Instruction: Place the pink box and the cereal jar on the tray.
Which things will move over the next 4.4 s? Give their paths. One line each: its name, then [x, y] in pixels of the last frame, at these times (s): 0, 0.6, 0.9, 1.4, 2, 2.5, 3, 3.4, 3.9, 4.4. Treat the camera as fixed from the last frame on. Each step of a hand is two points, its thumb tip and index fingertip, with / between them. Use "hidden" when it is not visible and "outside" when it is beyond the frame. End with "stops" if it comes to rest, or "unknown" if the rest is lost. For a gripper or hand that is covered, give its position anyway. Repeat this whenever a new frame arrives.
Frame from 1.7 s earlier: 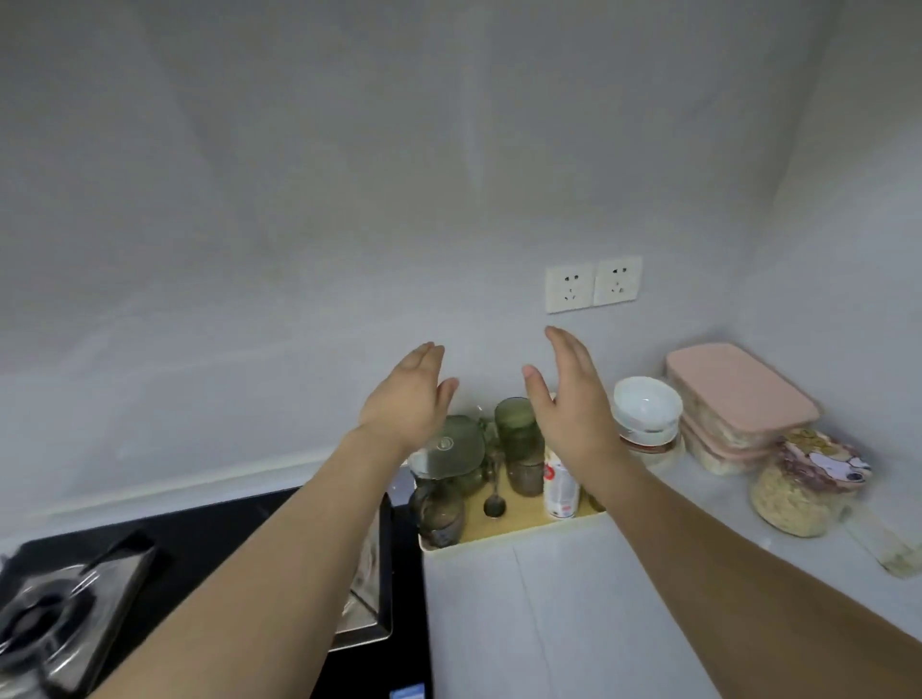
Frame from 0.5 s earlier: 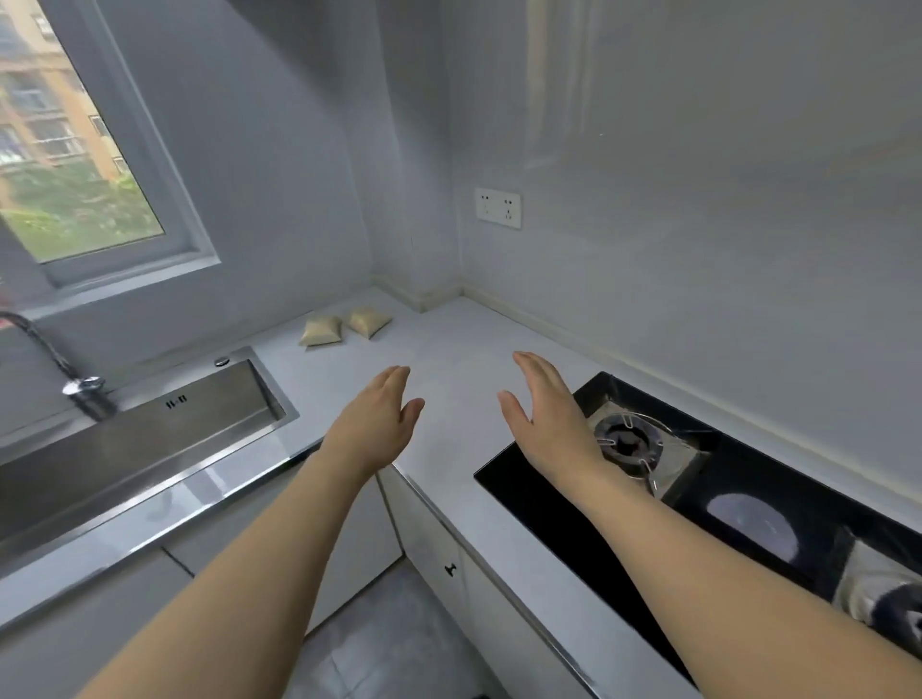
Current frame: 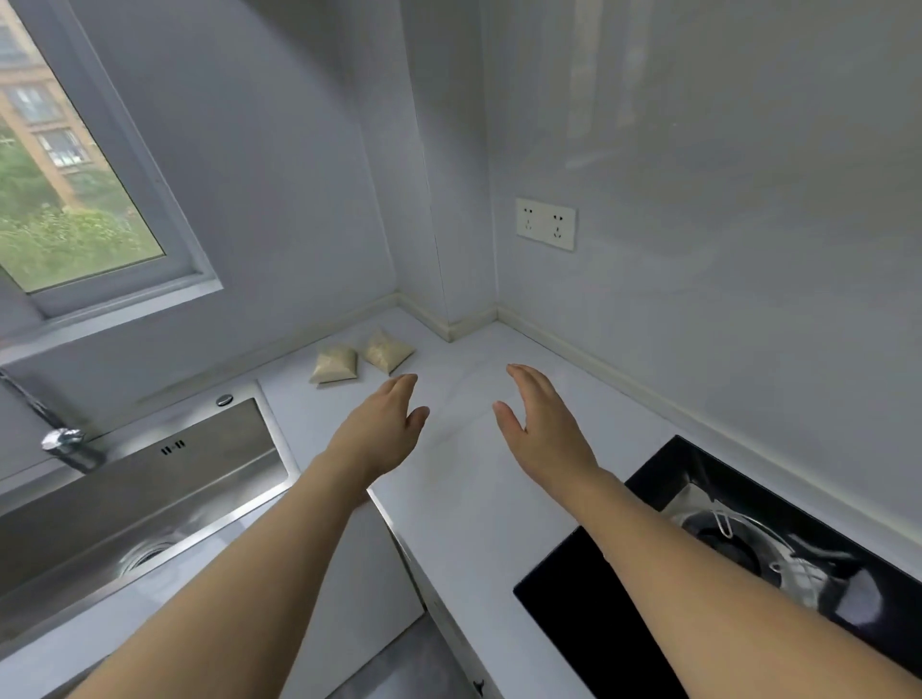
clear bag of oats: [334, 365] [334, 365] [334, 365] [334, 365] [346, 384] [341, 373] [355, 346] [410, 337] [576, 384] outside
clear bag of oats: [386, 352] [386, 352] [386, 352] [386, 352] [385, 360] [383, 353] [398, 340] [463, 345] [654, 531] hidden
left hand: [424, 403]/[413, 371] [371, 361]/[363, 341] [329, 330]/[322, 318] [300, 328]/[291, 323] [330, 330]/[336, 329] [323, 331]/[326, 335] [333, 320]/[338, 324] [397, 296]/[398, 303] [571, 312]/[585, 316] unknown
right hand: [500, 397]/[510, 361] [430, 342]/[444, 316] [382, 317]/[400, 293] [363, 316]/[370, 298] [366, 331]/[353, 330] [363, 321]/[368, 326] [403, 314]/[404, 314] [475, 323]/[467, 325] [705, 479]/[702, 502] unknown

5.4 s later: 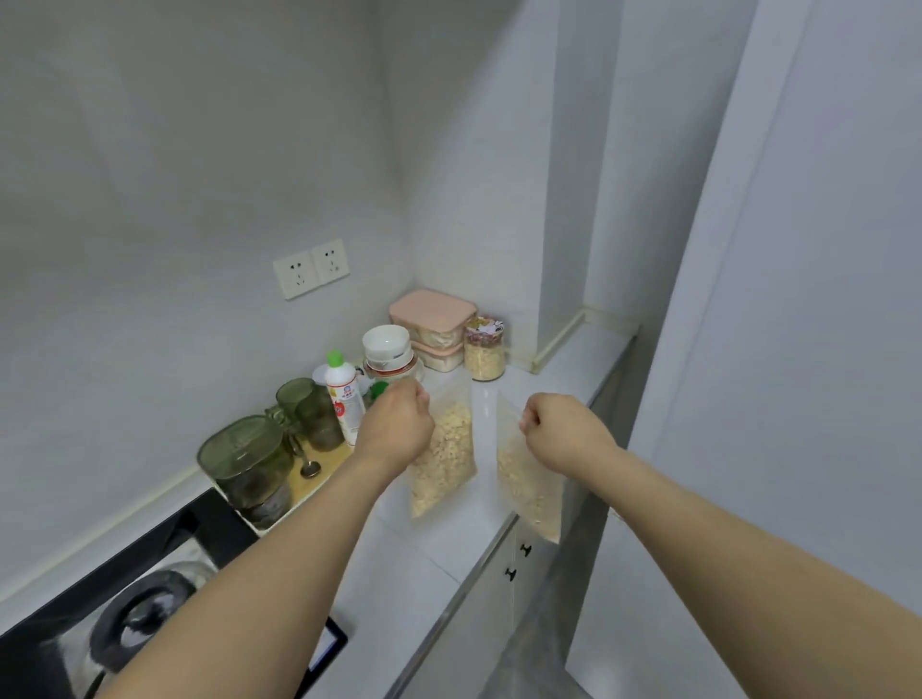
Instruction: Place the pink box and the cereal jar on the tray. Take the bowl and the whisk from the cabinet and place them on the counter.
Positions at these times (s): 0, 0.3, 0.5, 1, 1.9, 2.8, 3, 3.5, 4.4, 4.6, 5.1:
clear bag of oats: [444, 451] [455, 427] [436, 410] [426, 370] [416, 366] [415, 372] [415, 372] [415, 372] hidden hidden hidden
clear bag of oats: [527, 473] [541, 432] [522, 405] [465, 352] [448, 351] [459, 357] [459, 357] [459, 357] hidden hidden hidden
left hand: [417, 390]/[418, 405] [430, 376]/[429, 386] [412, 363]/[413, 370] [407, 347]/[410, 347] [392, 346]/[396, 346] [399, 262]/[389, 251] [399, 225]/[386, 213] [405, 97]/[386, 63] outside outside outside
right hand: [532, 417]/[530, 428] [551, 386]/[540, 390] [530, 365]/[515, 365] [480, 332]/[473, 332] [458, 328]/[454, 329] [446, 259]/[453, 243] [452, 224]/[458, 204] [465, 119]/[473, 96] outside outside outside

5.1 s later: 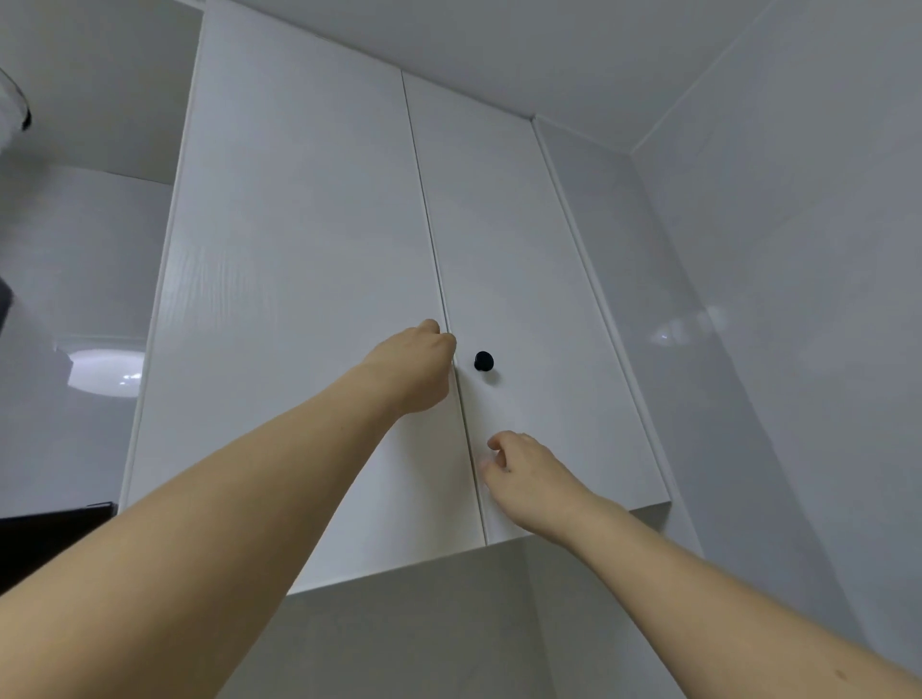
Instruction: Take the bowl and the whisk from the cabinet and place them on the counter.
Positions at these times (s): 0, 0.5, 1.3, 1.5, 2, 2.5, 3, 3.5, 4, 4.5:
white cabinet door with black knob: [303, 288] [319, 274] [269, 63] [219, 36] outside outside outside stops
left hand: [433, 359]/[434, 362] [463, 307]/[453, 317] [390, 119]/[372, 78] [305, 88]/[297, 35] outside outside [297, 109]/outside [461, 476]/[436, 413] [467, 515]/[461, 483] [481, 511]/[494, 517]
right hand: [488, 456]/[491, 449] [502, 433]/[485, 461] [362, 333]/[380, 385] [256, 323]/[266, 386] outside outside [596, 332]/[517, 286] [565, 402]/[490, 343] [515, 410]/[446, 392] [519, 395]/[456, 396]

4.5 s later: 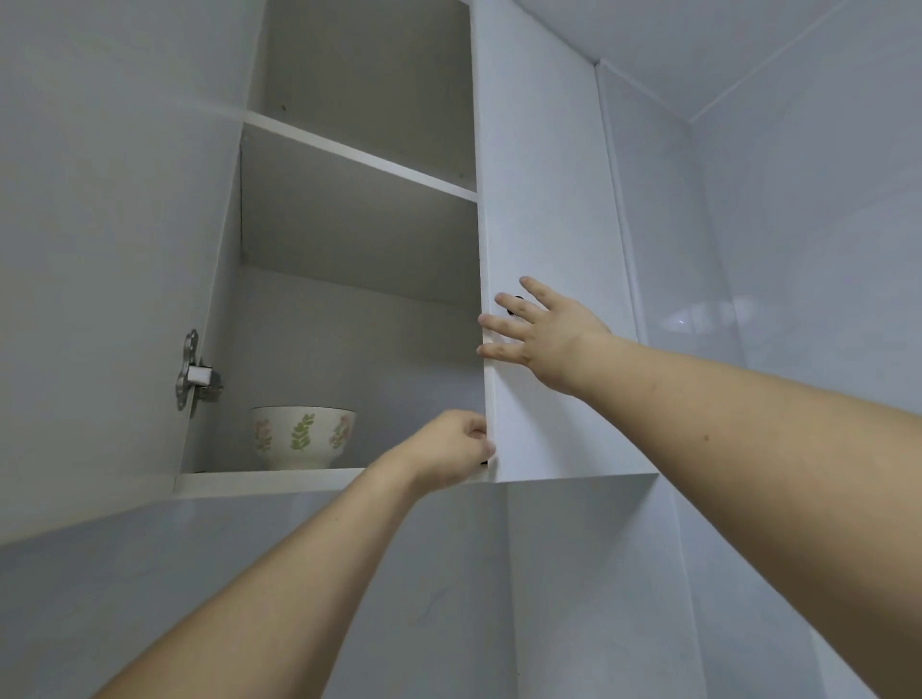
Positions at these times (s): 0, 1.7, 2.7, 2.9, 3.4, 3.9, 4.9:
white cabinet door with black knob: [555, 245] [718, 213] [725, 225] stops
wire whisk with orange handle: [450, 454] [450, 454] [450, 454] [450, 454] [450, 454] [450, 454] [487, 443]
left hand: [483, 449]/[493, 457] [896, 388]/[727, 349] [744, 377]/[648, 334] [666, 361]/[589, 316] [462, 356]/[406, 305] [355, 400]/[301, 342] [319, 432]/[297, 407]
right hand: [536, 350]/[475, 341] outside/[825, 242] [890, 269]/[806, 252] [780, 279]/[713, 246] [575, 299]/[534, 263] [469, 371]/[430, 341] [402, 447]/[398, 453]

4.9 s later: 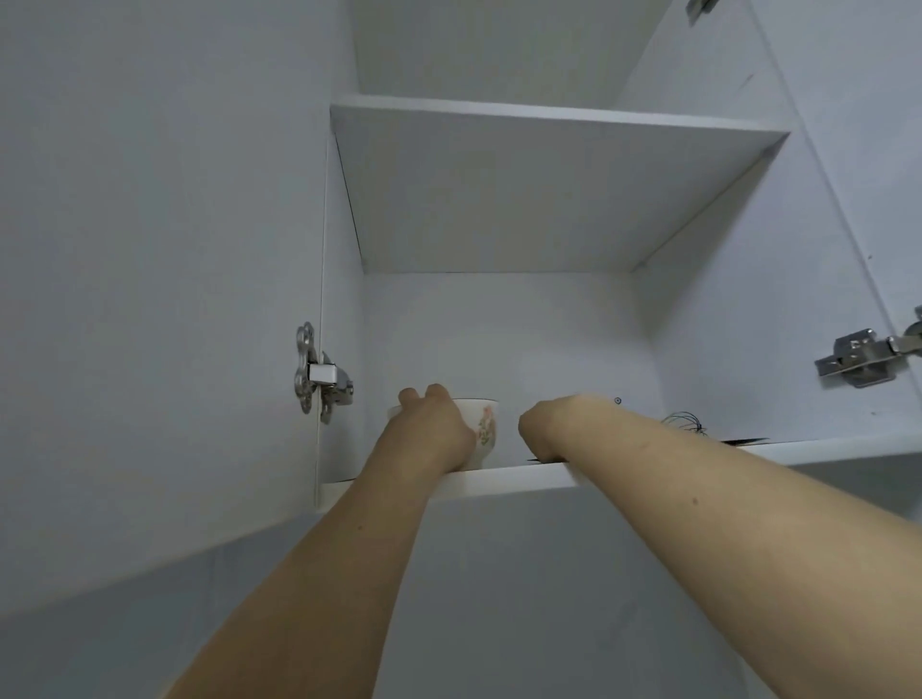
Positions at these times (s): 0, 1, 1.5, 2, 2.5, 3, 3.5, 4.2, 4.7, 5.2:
white bowl with floral pattern: [458, 431] [456, 438] [469, 342] hidden hidden hidden hidden hidden hidden hidden
wire whisk with orange handle: [680, 424] [734, 414] [791, 403] hidden hidden hidden hidden hidden hidden hidden
left hand: [462, 428]/[434, 403] [459, 425]/[443, 416] [481, 394]/[448, 377] outside unknown
right hand: [560, 438]/[557, 446] [569, 376]/[554, 391] [703, 268]/[644, 279] unknown

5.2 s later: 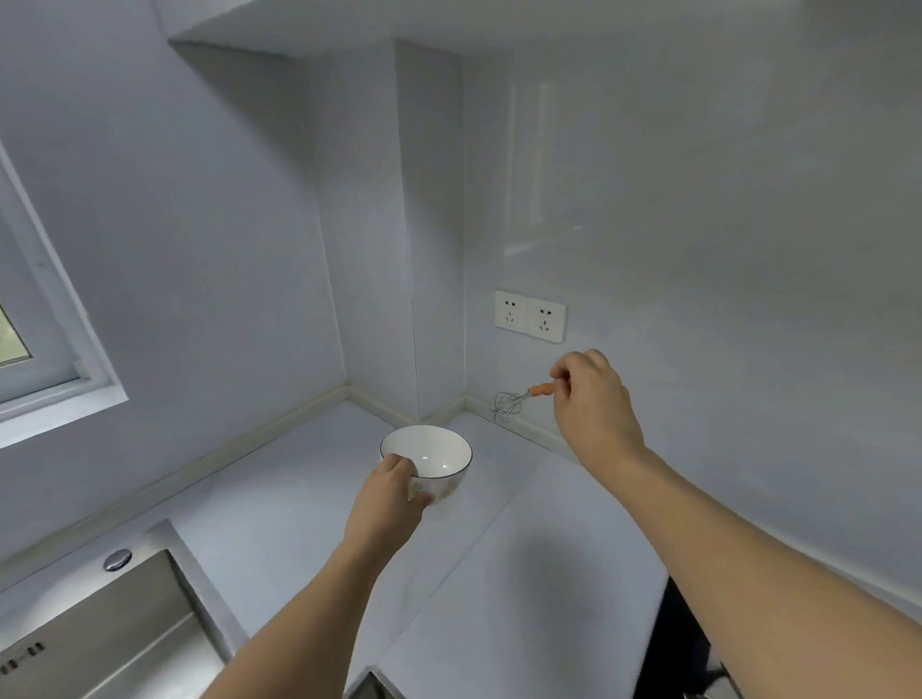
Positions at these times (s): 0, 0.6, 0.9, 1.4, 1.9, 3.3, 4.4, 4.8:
white bowl with floral pattern: [426, 458] [335, 416] [330, 415] stops
wire whisk with orange handle: [526, 395] [390, 358] [364, 372] [345, 388] [342, 395] [343, 434] [336, 423] [336, 423]
left hand: [425, 485]/[410, 481] [327, 431]/[320, 429] [321, 428]/[316, 426] [317, 428]/[312, 425] [320, 432]/[317, 431] [304, 445]/[291, 429] [344, 393]/[341, 378] [447, 403]/[447, 378]
right hand: [571, 376]/[555, 376] [397, 334]/[391, 336] [370, 346]/[363, 347] [346, 361]/[340, 363] [338, 367]/[334, 370] [343, 426]/[346, 417] [394, 403]/[410, 377] [518, 446]/[544, 406]

